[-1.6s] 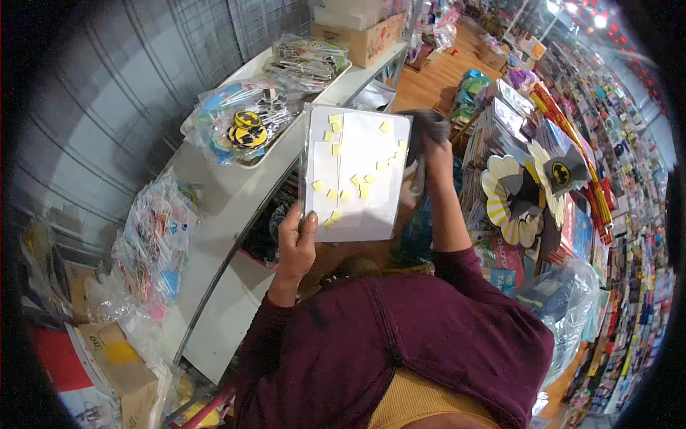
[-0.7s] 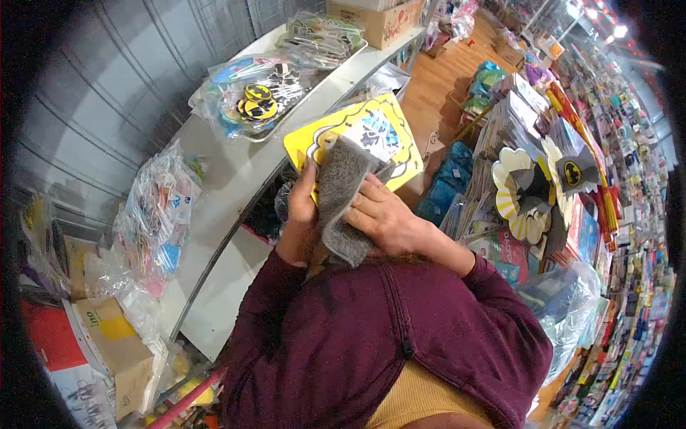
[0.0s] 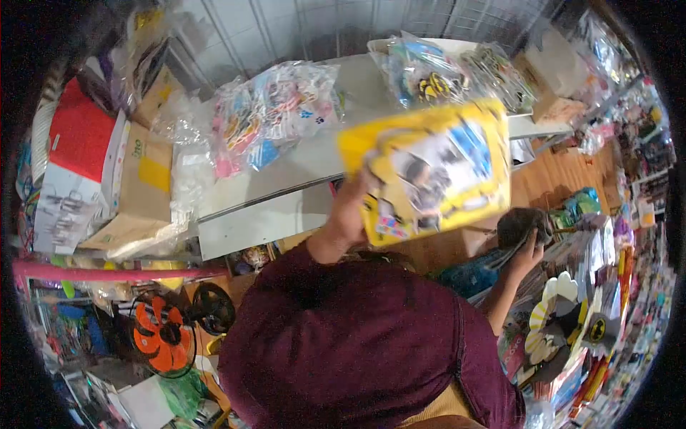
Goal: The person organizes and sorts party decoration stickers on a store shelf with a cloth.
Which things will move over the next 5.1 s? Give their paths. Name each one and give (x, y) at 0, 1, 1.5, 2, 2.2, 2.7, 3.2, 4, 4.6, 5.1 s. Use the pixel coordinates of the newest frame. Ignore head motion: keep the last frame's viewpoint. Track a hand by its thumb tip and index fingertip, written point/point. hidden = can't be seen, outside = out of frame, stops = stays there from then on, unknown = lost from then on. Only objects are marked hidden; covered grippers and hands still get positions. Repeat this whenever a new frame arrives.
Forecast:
grey cleaning cloth: (523, 228) (497, 245) (480, 241) (478, 242) (482, 239) (479, 243) (473, 239) (469, 239) stops
yellow Batman frame packet: (429, 172) (262, 119) stops
left hand: (351, 165)/(386, 148) (238, 149)/(182, 127) (251, 182)/(273, 85) (172, 333)/(214, 359) (174, 355)/(209, 375) outside (297, 356)/(315, 377) (393, 326)/(417, 370) (313, 309)/(390, 340) (282, 322)/(353, 352)
right hand: (534, 229)/(532, 221) (510, 241)/(506, 237) (493, 237)/(487, 240) (491, 239)/(486, 238) (493, 236)/(488, 234) (491, 237)/(485, 236) (484, 234)/(479, 233) (480, 234)/(477, 232) stops

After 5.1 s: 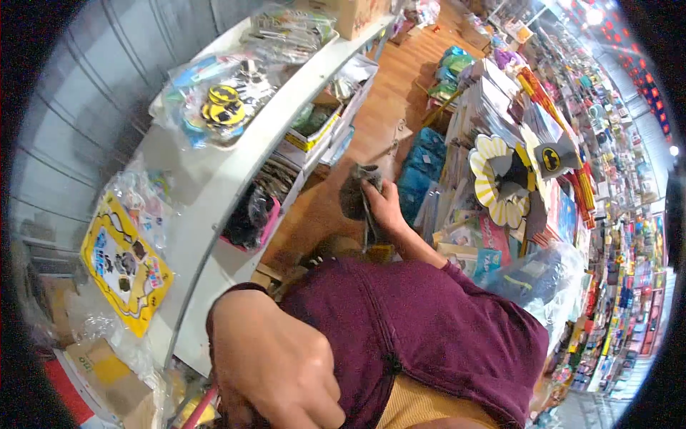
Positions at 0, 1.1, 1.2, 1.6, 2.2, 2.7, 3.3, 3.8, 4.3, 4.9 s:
grey cleaning cloth: (359, 193) (199, 111) (201, 107) (240, 64) (348, 71) (382, 51) (331, 54) (374, 121) (316, 154) (334, 150)
Batman logo topper packet with white back: (232, 102) (232, 102) (232, 102) (238, 76) (292, 53) (319, 73) (324, 122) (335, 87) (141, 187) (165, 175)
left hand: outside/(303, 423) (202, 152)/(181, 137) (200, 148)/(182, 133) (203, 157)/(183, 145) (264, 81)/(217, 52) (315, 101)/(306, 88) (340, 119)/(336, 113) (317, 125)/(306, 121) (154, 203)/(122, 202) (200, 124)/(171, 128)
right hand: (363, 181)/(361, 186) (231, 141)/(208, 95) (229, 141)/(207, 99) (259, 83)/(246, 57) (344, 29)/(329, 29) (391, 34)/(378, 33) (345, 85)/(345, 49) (370, 91)/(344, 88) (320, 135)/(317, 130) (339, 131)/(334, 129)

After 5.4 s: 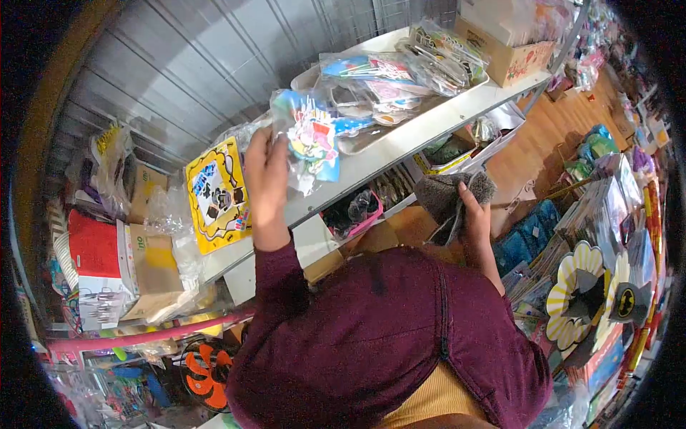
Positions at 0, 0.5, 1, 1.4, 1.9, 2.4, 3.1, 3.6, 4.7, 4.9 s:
grey cleaning cloth: (450, 196) (446, 171) (395, 129) (372, 201) (435, 159) (342, 161) (385, 215) (404, 216) stops
Peppa Pig topper packet: (309, 137) (327, 150) (392, 197) (364, 125) (377, 186) (361, 219) (261, 164) (257, 156) stops
blue H pennant and Captain America packet: (352, 125) (352, 125) (352, 125) (352, 125) (352, 125) (352, 125) (352, 125) (323, 122) (288, 144) (263, 165)
left hand: (285, 139)/(282, 135) (322, 167)/(295, 138) (387, 194)/(382, 164) (352, 168)/(359, 150) (349, 193)/(353, 160) (355, 205)/(363, 189) (260, 167)/(226, 153) (325, 123)/(301, 121) (304, 162)/(303, 141) (279, 193)/(272, 156)
right hand: (463, 185)/(462, 178) (460, 166)/(456, 158) (401, 161)/(395, 119) (381, 218)/(371, 201) (421, 182)/(418, 164) (333, 188)/(335, 166) (393, 200)/(393, 191) (414, 204)/(412, 197) (403, 208)/(401, 200) (411, 206)/(409, 199)

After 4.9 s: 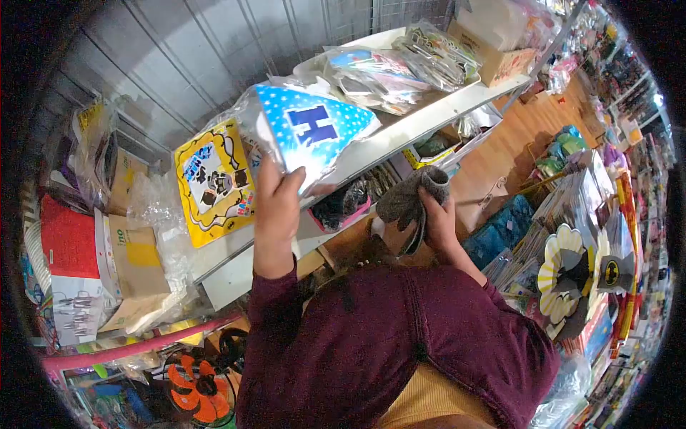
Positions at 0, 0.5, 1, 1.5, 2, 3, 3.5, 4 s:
grey cleaning cloth: (411, 199) (462, 155) (348, 168) (389, 110) (414, 105) (437, 150) (350, 200) (378, 134)
blue H pennant and Captain America packet: (309, 127) (342, 152) (374, 139) (347, 164) (354, 164) (388, 85) (371, 131) (387, 97)
green leaf jungle banner packet: hidden (355, 96) (365, 109) (345, 110) (355, 112) (361, 146) (322, 157) (347, 160)
left hand: (302, 169)/(293, 131) (333, 204)/(320, 169) (335, 193)/(345, 181) (336, 185)/(350, 176) (338, 190)/(348, 177) (336, 184)/(361, 173) (325, 179)/(348, 172) (340, 180)/(357, 170)
right hand: (421, 188)/(418, 183) (482, 144)/(481, 132) (349, 223)/(337, 183) (376, 154)/(369, 126) (409, 120)/(412, 101) (432, 175)/(435, 164) (359, 223)/(335, 189) (395, 138)/(378, 115)

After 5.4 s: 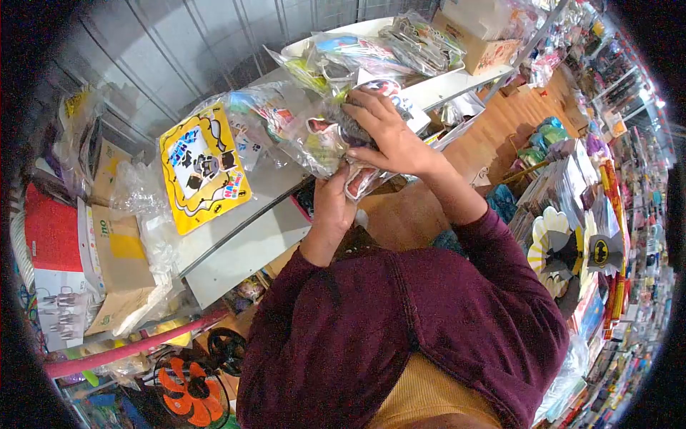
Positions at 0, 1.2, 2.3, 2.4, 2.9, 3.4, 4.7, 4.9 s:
grey cleaning cloth: (359, 123) (379, 104) (416, 133) (364, 133) (305, 135) (296, 131) (351, 129) (337, 137)
blue H pennant and Captain America packet: (377, 107) (356, 137) (368, 41) (289, 63) (269, 116) stops
green leaf jungle banner packet: (327, 145) (328, 143) (173, 168) (153, 188) (187, 176) (349, 109) (358, 118) (358, 105)
left hand: (345, 161)/(346, 146) (347, 168)/(350, 161) (174, 247)/(175, 212) (163, 264)/(160, 227) (179, 252)/(181, 217) (318, 151)/(324, 139) (309, 135)/(341, 117) (306, 136)/(329, 125)
right hand: (354, 147)/(350, 106) (383, 110)/(369, 97) (430, 94)/(437, 81) (359, 101)/(368, 88) (309, 144)/(309, 124) (320, 173)/(297, 151) (378, 169)/(363, 140) (353, 184)/(338, 158)

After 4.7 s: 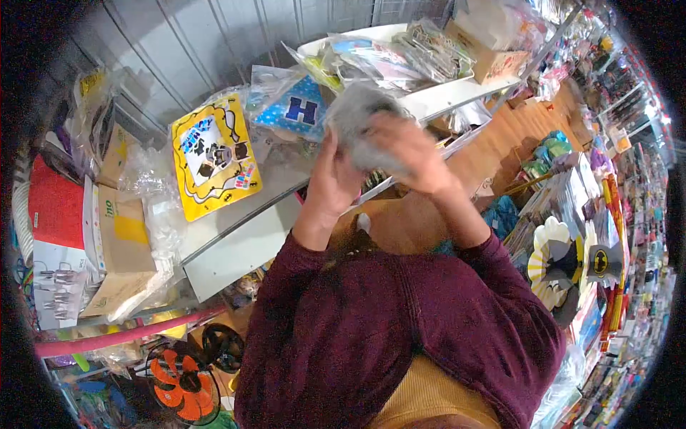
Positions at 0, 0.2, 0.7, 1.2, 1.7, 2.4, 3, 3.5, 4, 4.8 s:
grey cleaning cloth: (364, 127) (349, 133) (376, 84) (336, 111) (394, 95) (384, 89) (386, 85) (392, 85) (386, 80) (397, 65)
green leaf jungle banner packet: (370, 118) (370, 106) (354, 118) (365, 113) (344, 129) (300, 111) (321, 118) stops
green leaf jungle banner packet: (318, 69) (318, 69) (318, 69) (318, 69) (318, 69) (318, 69) (318, 69) (329, 69) (321, 37) (377, 100)
left hand: (325, 128)/(356, 115) (320, 131)/(342, 122) (335, 135)/(350, 124) (333, 151)/(340, 142) (316, 166)/(324, 149) (304, 133)/(310, 120) (302, 85)/(287, 75) (322, 71)/(315, 68) (287, 66)/(276, 55) (364, 117)/(350, 101)
right hand: (388, 166)/(376, 137) (362, 180)/(350, 154) (383, 96)/(376, 84) (356, 140)/(341, 121) (399, 87)/(392, 76) (400, 95)/(398, 81) (403, 96)/(403, 83) (402, 102)/(403, 85) (403, 99)/(405, 83) (399, 95)/(393, 71)

